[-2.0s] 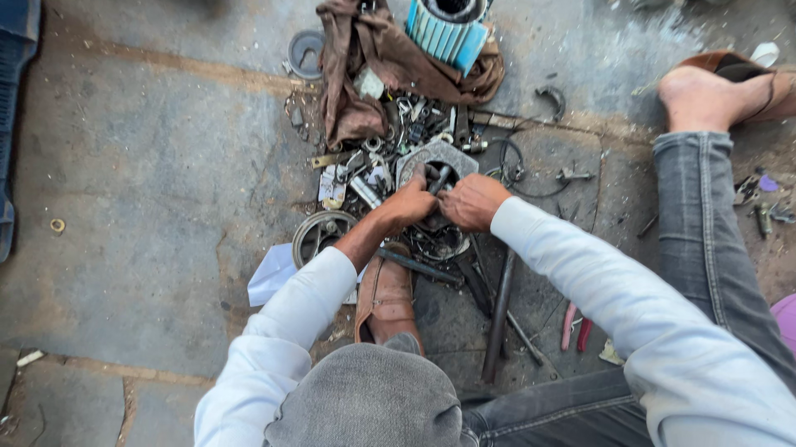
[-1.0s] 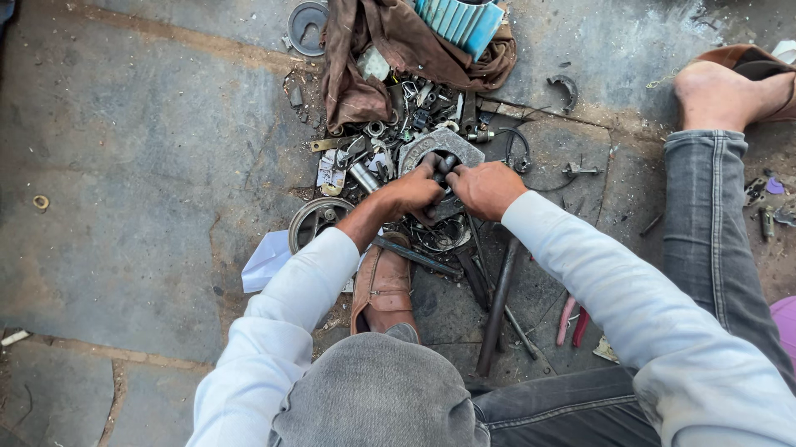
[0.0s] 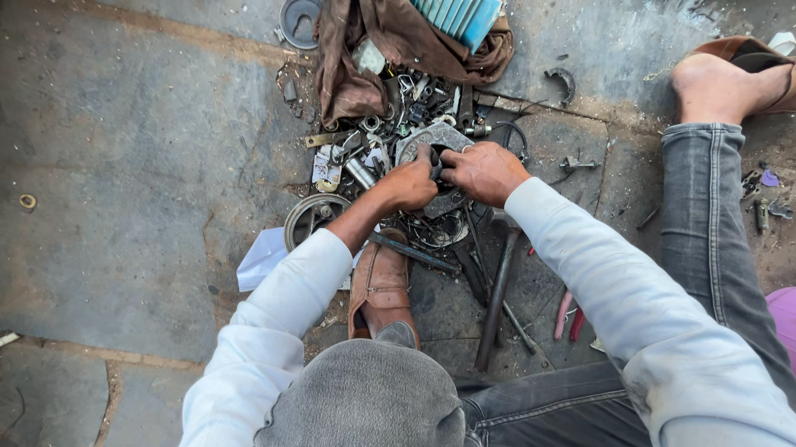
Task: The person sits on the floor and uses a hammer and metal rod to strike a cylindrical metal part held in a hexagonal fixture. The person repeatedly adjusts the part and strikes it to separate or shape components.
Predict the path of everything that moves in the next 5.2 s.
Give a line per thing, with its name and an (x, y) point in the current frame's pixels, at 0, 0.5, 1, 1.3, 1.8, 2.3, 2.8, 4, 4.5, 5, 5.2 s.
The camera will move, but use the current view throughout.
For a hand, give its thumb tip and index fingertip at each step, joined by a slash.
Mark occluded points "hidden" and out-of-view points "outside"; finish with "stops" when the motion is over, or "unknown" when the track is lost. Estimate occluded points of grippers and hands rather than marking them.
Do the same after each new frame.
small silver metal fragment: hidden hidden (458, 224) (465, 230) (466, 240) (510, 214) (511, 205) hidden hidden hidden hidden
left hand: (429, 183)/(425, 155) (415, 190)/(416, 176) (441, 219)/(451, 215) (452, 232)/(463, 213) (456, 236)/(472, 223) (434, 272)/(435, 252) (426, 283)/(428, 268) (421, 277)/(423, 264) (426, 275)/(427, 263) (377, 234)/(371, 227) (335, 215)/(330, 205)
right hand: (459, 179)/(451, 177) (462, 172)/(455, 167) (476, 222)/(477, 212) (468, 247)/(484, 224) (470, 265)/(477, 232) (529, 219)/(523, 214) (523, 212)/(523, 198) outside (490, 255)/(497, 227) (507, 302)/(511, 278) (510, 287)/(513, 269)

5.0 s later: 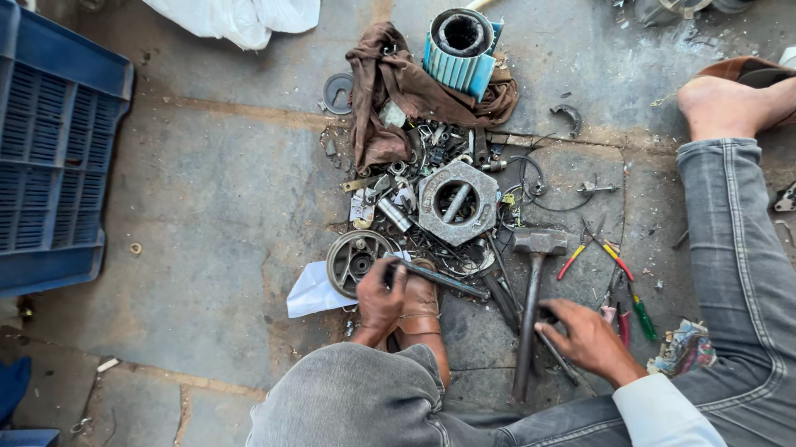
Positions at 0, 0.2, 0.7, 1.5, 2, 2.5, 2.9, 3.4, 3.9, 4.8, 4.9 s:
brown cloth rag: (409, 89) (409, 89) (409, 89) (409, 89) (409, 89) (413, 84) (447, 78) (427, 119) (406, 105) stops
left hand: (405, 266)/(399, 261) (364, 250)/(361, 241) (375, 229)/(370, 221) (377, 191)/(378, 178) (415, 145)/(399, 123) (408, 104)/(409, 102) (409, 31)/(401, 28) (395, 170)/(385, 160) (343, 77)/(339, 59) (344, 136)/(346, 115) (345, 134)/(356, 115)
right hand: (537, 327)/(540, 304) (539, 312)/(542, 294) (538, 312)/(542, 294) (534, 311)/(539, 292) (531, 308)/(535, 291) (523, 307)/(525, 294) (519, 306)/(524, 288) (517, 306)/(523, 285) (520, 305)/(526, 286) (540, 286)/(531, 273) (550, 284)/(540, 268)

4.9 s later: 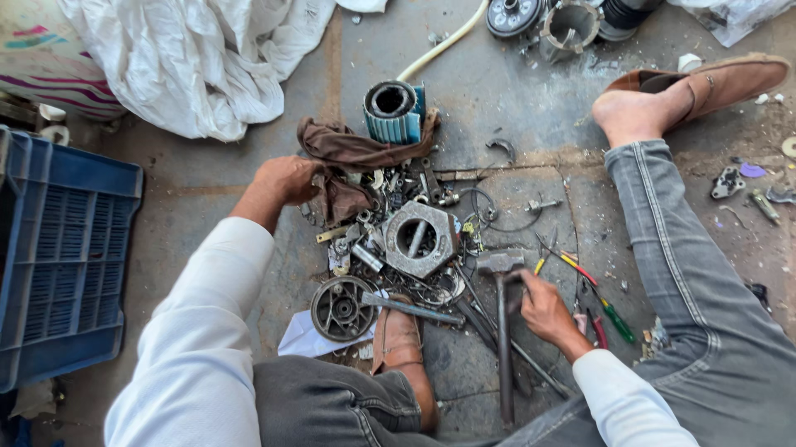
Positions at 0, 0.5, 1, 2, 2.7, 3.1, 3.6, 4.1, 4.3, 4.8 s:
steel bolt with metal collar: (544, 205) (544, 205) (544, 205) (544, 205) (526, 208) (487, 317) (459, 314) stops
left hand: (315, 190)/(322, 172) (307, 208)/(311, 185) (303, 208)/(303, 187) (300, 206)/(304, 182) (300, 204)/(299, 190) (361, 273)/(371, 245) (443, 328)/(442, 307) (451, 335)/(450, 318) (448, 332)/(446, 315) (445, 325)/(443, 314)
right hand: (525, 289)/(512, 275) (528, 290)/(532, 275) (528, 304)/(534, 299) (537, 264)/(551, 254) (533, 217)/(527, 205) (501, 316)/(491, 296) (475, 316)/(468, 301) (469, 324)/(465, 306) stops

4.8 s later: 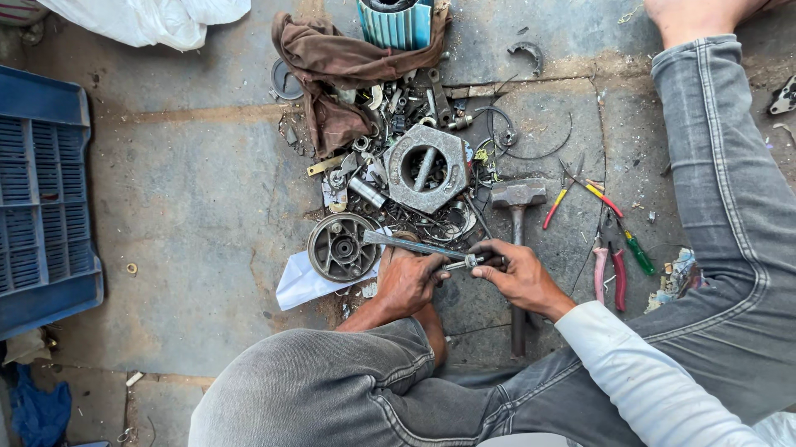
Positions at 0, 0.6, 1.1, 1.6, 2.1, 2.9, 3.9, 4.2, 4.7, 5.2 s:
steel bolt with metal collar: (463, 262) (465, 257) (467, 258) (471, 263) (481, 282) hidden (716, 380) (710, 379) (712, 376) (745, 398)
left hand: (448, 274)/(446, 262) (448, 265)/(452, 257) (447, 270)/(448, 269) (433, 285)/(438, 279) (417, 271)/(418, 250) (506, 247)/(521, 206) (492, 228)/(501, 178) (493, 227)/(498, 179) (491, 224)/(501, 175) (497, 230)/(504, 177)
right hand: (473, 272)/(470, 252) (477, 260)/(473, 249) (485, 248)/(480, 257) (472, 271)/(469, 253) (482, 283)/(476, 271) (686, 369)/(682, 368) (692, 378)/(713, 363) (700, 375)/(700, 362) (690, 369)/(700, 362) (722, 389)/(740, 389)

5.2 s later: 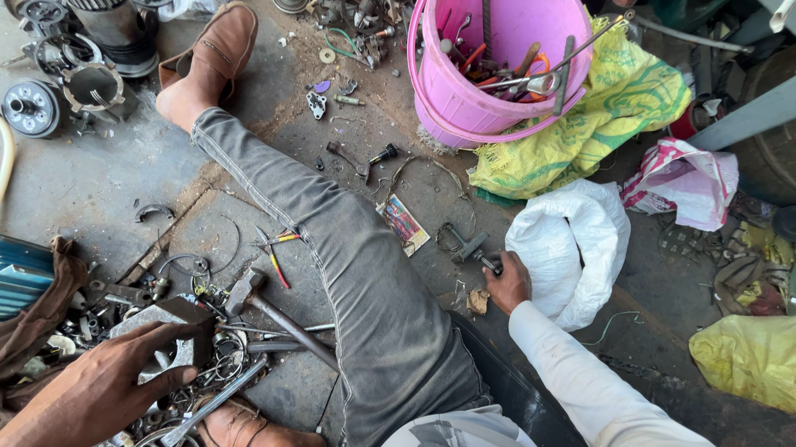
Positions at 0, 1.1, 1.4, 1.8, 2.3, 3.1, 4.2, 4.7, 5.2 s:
steel bolt with metal collar: (489, 263) (426, 260) (382, 292) (318, 315) (176, 378) (86, 344) (104, 322) (116, 310) (123, 315)
left hand: (189, 376)/(178, 332) (191, 383)/(188, 332) (174, 395)/(173, 339) (155, 408)/(154, 350) outside/(61, 444) (56, 422)/(13, 388) (4, 386)/(64, 346) (41, 334)/(106, 332) (112, 348)/(101, 316)
right hand: (486, 269)/(491, 259) (436, 267)/(449, 234) (398, 289)/(404, 246) (344, 306)/(345, 258) (215, 362)/(205, 324) (138, 311)/(133, 282) (152, 295)/(161, 285) (149, 291)/(161, 276) (152, 308)/(159, 285)

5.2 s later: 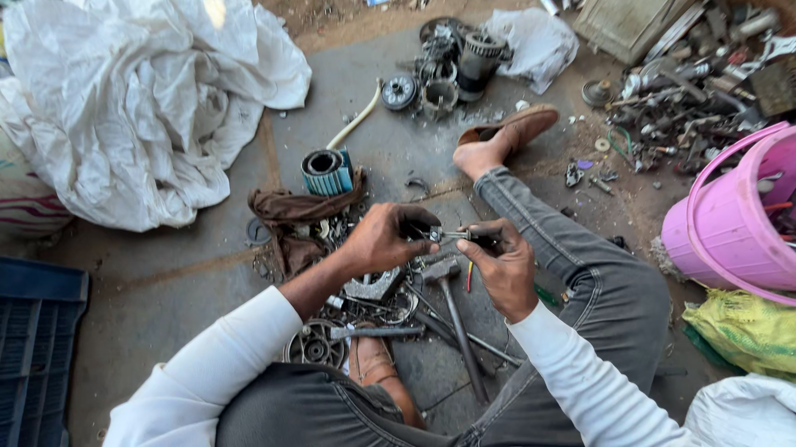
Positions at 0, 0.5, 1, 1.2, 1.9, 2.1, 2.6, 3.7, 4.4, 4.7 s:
steel bolt with metal collar: (446, 235) (351, 254) (365, 271) (362, 272) (357, 273) (360, 272) (358, 275) (365, 273) stops
left hand: (436, 249)/(435, 227) (368, 258)/(358, 244) (368, 281)/(356, 272) (364, 281)/(353, 271) (357, 277)/(353, 263) (356, 277)/(354, 264) (360, 279)/(353, 272) (353, 271)/(352, 267) (362, 274)/(360, 266) (369, 278)/(368, 264)
right hand: (461, 242)/(472, 232) (466, 277)/(472, 256) (468, 297)/(473, 277) (468, 298)/(474, 278) (469, 300)/(476, 280) stops

